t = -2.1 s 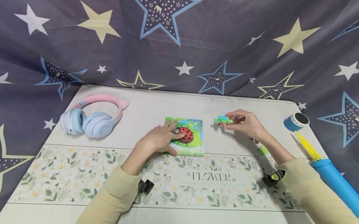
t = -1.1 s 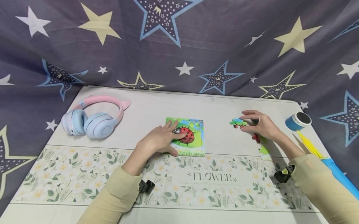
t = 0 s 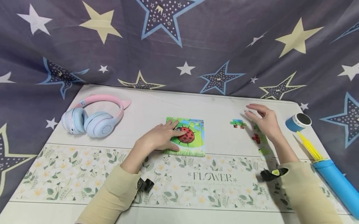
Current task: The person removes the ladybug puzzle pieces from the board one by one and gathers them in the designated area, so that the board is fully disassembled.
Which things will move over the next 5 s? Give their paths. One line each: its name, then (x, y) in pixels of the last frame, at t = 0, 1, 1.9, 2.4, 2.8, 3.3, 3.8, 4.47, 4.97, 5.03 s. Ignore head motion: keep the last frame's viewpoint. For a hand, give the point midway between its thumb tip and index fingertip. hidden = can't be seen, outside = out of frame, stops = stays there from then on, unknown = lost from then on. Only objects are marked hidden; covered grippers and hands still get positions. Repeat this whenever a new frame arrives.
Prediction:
right hand: (242, 110) (201, 108) (181, 132) stops

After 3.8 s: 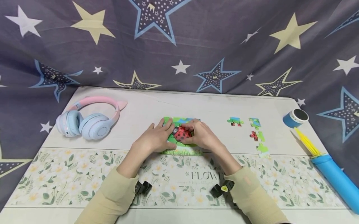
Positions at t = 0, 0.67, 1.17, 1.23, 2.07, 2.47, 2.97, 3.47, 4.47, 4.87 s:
red black-spotted puzzle piece: (181, 133) (181, 133) (182, 133) (182, 133) (182, 133) (182, 133) (182, 133) (184, 131) (236, 132) (239, 133)
right hand: (177, 133) (177, 133) (179, 132) (179, 132) (180, 132) (180, 132) (181, 131) (184, 129) (233, 134) (237, 134)

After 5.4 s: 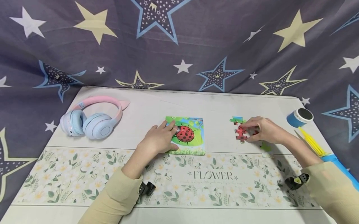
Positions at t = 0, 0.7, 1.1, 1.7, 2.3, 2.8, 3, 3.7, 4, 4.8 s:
right hand: (238, 134) (239, 129) (234, 121) (196, 121) (181, 138) (181, 141) (180, 142) (179, 143) stops

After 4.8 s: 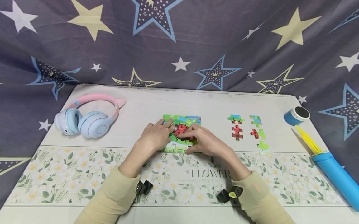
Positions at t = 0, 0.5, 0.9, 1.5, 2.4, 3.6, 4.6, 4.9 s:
green puzzle piece with grass and ladybug legs: (180, 144) (182, 143) (198, 141) (237, 147) (241, 148) stops
right hand: (177, 144) (179, 142) (196, 141) (234, 149) (237, 150) (212, 106) (171, 119) (171, 122)

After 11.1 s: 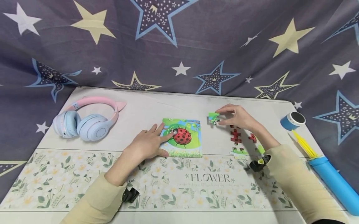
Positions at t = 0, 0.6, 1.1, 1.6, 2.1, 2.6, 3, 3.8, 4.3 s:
right hand: (213, 118) (216, 122) (217, 119) (219, 103) (195, 107) (173, 123) (170, 130) (168, 136) (168, 135)

